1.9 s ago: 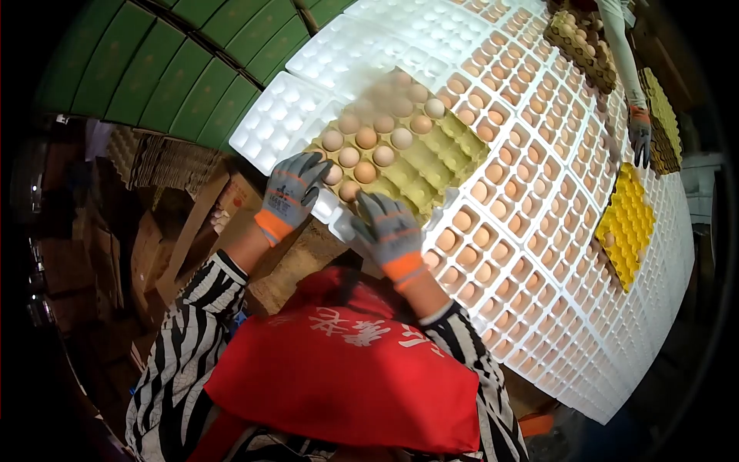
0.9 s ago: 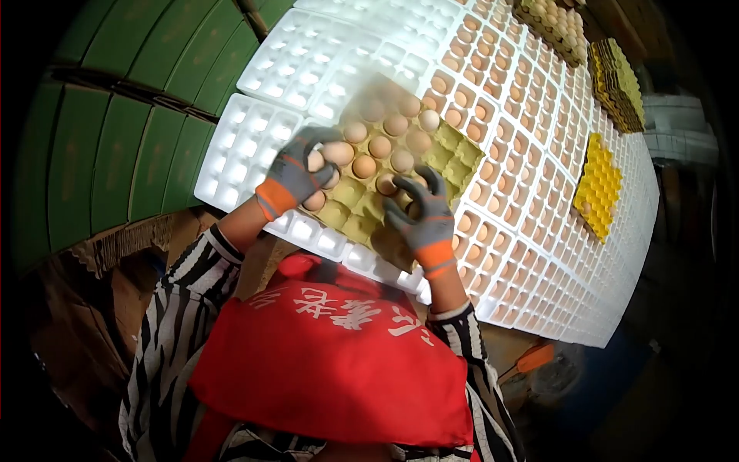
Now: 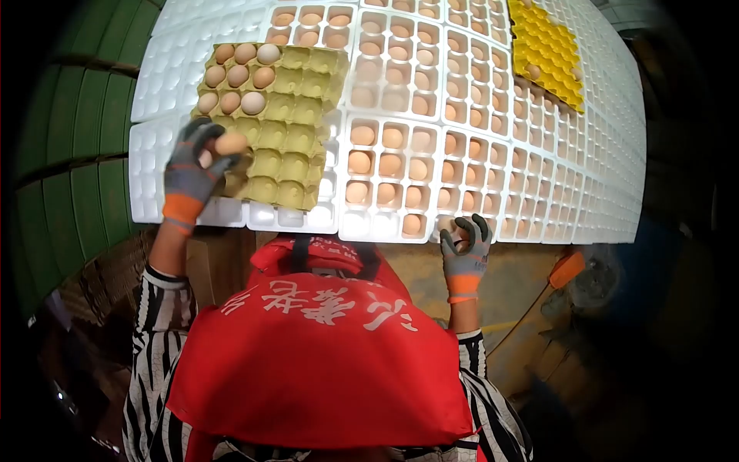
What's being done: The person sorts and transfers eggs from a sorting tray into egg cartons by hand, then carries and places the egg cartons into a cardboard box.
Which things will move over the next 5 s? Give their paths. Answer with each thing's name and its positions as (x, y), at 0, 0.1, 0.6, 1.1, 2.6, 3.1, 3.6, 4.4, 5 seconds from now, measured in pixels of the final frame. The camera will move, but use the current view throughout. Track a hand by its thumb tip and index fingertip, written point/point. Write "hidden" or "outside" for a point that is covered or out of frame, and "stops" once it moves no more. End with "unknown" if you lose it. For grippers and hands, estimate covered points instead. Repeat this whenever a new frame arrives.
olive pulp egg tray: (270, 125) (270, 125) (270, 125) (270, 125) (251, 122) (438, 152) (460, 159) stops
handful of eggs: (222, 148) (263, 192) (353, 226) (354, 223) hidden hidden hidden hidden hidden
handful of eggs: (454, 232) (446, 232) (398, 234) (411, 231) hidden hidden hidden hidden hidden
handful of eggs: hidden hidden hidden hidden hidden (415, 166) (415, 166) (415, 166) (416, 193)
handful of eggs: hidden hidden hidden hidden hidden hidden hidden (414, 204) (452, 187)
left hand: (226, 157)/(217, 129) (268, 204)/(259, 172) (361, 242)/(354, 216) (332, 238)/(334, 217) (180, 132)/(188, 144) (380, 170)/(375, 159) (267, 93)/(263, 73) (395, 209)/(410, 182) (388, 169)/(396, 161)
right hand: (447, 233)/(459, 220) (440, 234)/(449, 221) (389, 237)/(382, 220) (419, 227)/(403, 210) (293, 150)/(308, 111) (495, 199)/(500, 170) (444, 120)/(439, 99) (475, 214)/(477, 190) (457, 198)/(453, 173)

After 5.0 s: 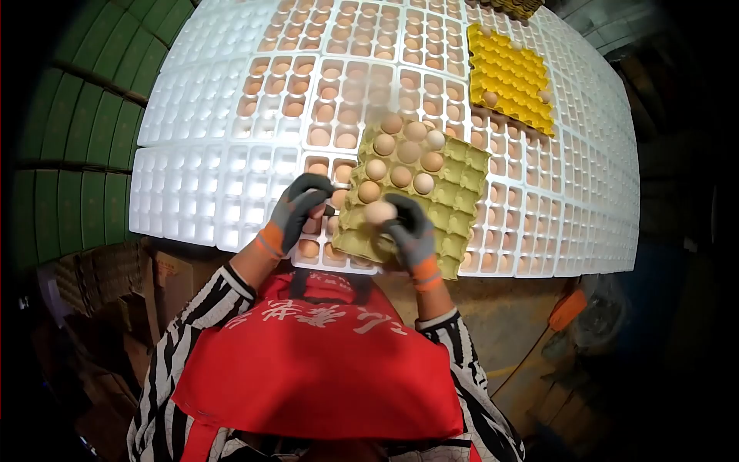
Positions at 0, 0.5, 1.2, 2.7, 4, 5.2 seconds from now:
handful of eggs: (318, 209) (337, 162) (206, 115) (257, 92) hidden hidden
handful of eggs: (380, 213) (456, 187) (298, 129) (284, 132) stops
handful of eggs: (396, 133) (396, 133) (396, 133) (396, 133) (392, 117) (208, 155)
handful of eggs: (426, 151) (426, 151) (426, 151) (426, 151) (431, 127) (248, 154)
left hand: (319, 197)/(329, 190) (339, 153)/(355, 138) (238, 133)/(229, 115) (273, 106)/(268, 83) (384, 130)/(386, 107) (202, 151)/(201, 134)
right hand: (389, 224)/(387, 201) (447, 194)/(453, 173) (286, 131)/(295, 111) (441, 196)/(453, 174) (423, 132)/(437, 114) (270, 195)/(259, 172)

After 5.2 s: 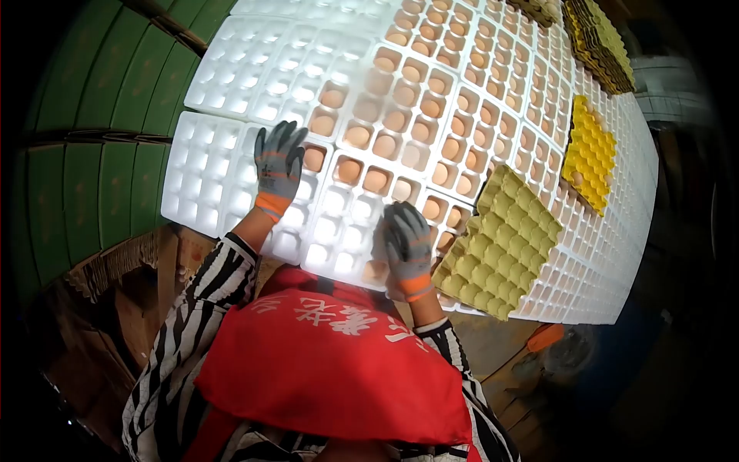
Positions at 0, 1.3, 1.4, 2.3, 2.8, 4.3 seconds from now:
olive pulp egg tray: (500, 243) (476, 231) (448, 236) (120, 348) (47, 258) (57, 254)
left hand: (300, 149)/(305, 128) (391, 298)/(371, 260) (379, 315)/(352, 273) (163, 400)/(159, 391) (63, 310)/(67, 303) (79, 277)/(69, 268)
right hand: (396, 236)/(395, 212) (519, 280)/(539, 245) (511, 279)/(528, 239) (174, 392)/(152, 368) (145, 295)/(147, 280) (152, 291)/(153, 280)

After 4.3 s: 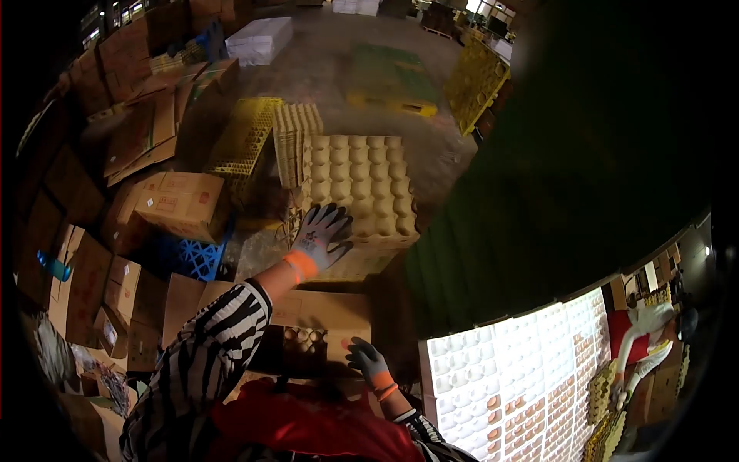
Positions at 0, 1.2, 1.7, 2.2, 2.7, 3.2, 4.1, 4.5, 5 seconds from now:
olive pulp egg tray: (356, 187) (323, 219) stops
stack of filled egg trays: (305, 340) (305, 340) (305, 340) (306, 332) (305, 336) (297, 337) (250, 328) (244, 371) outside
brown cardboard egg box: (283, 333) (286, 351) (290, 344) (300, 320) stops
left hand: (348, 246)/(347, 216) (212, 350)/(216, 350) (225, 343)/(225, 342) (290, 294)/(297, 290) (329, 294)/(330, 294) (322, 296)/(324, 295) (257, 279)/(262, 280) (251, 321)/(258, 320) outside
right hand: (354, 351)/(353, 340) (264, 391)/(282, 391) (283, 386)/(290, 392) (307, 362)/(315, 369) (316, 375)/(319, 374) (320, 376)/(319, 369) (269, 380)/(271, 370) (277, 429)/(275, 415) outside

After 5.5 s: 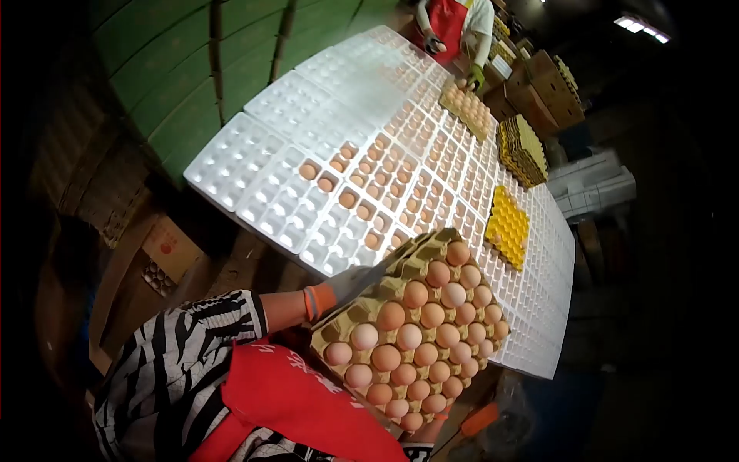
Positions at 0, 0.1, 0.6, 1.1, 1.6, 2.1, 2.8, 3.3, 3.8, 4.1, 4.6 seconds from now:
stack of filled egg trays: (416, 331) (429, 307) (436, 238) (445, 231) stops
handful of eggs: (350, 352) (350, 352) (350, 352) (414, 251) (413, 223) (424, 198) (260, 179) (290, 187) (327, 209) stops
handful of eggs: hidden hidden (436, 262) (436, 262) (481, 263) (492, 243) (360, 235) (325, 199) (328, 201) (328, 201) hidden
left hand: (376, 271)/(385, 275) (389, 251)/(397, 254) (387, 212)/(389, 215) (429, 265)/(442, 244) (443, 228)/(444, 222) (442, 205)/(443, 191) (270, 185)/(271, 166) (286, 188)/(292, 169) (264, 161)/(275, 152) (344, 183)/(356, 167) (463, 277)/(469, 268)

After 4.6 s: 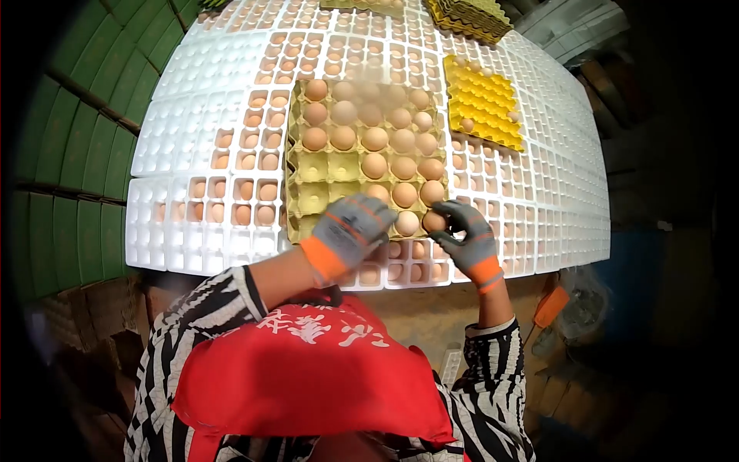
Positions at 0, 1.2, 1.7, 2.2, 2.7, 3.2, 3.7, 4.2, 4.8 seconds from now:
handful of eggs: (376, 211) (342, 186) (186, 234) (146, 236) hidden hidden hidden hidden hidden
handful of eggs: (435, 221) (457, 206) (209, 235) (216, 236) hidden hidden hidden hidden hidden
handful of eggs: hidden hidden hidden hidden hidden (370, 144) (393, 126) (353, 136) (180, 257)
handful of eggs: hidden hidden hidden (413, 167) (413, 167) (469, 160) (471, 137) (445, 137) (203, 262)
left hand: (382, 233)/(388, 215) (333, 211)/(326, 180) (189, 248)/(182, 229) (150, 229)/(145, 212) (201, 192)/(199, 168) (375, 154)/(378, 132) (400, 140)/(402, 123) (350, 160)/(344, 128) (185, 271)/(176, 252)
right hand: (438, 233)/(442, 206) (441, 215)/(448, 178) (208, 249)/(204, 227) (244, 237)/(240, 217) (370, 207)/(373, 179) (469, 168)/(466, 146) (470, 138)/(463, 115) (438, 144)/(446, 121) (206, 274)/(200, 254)

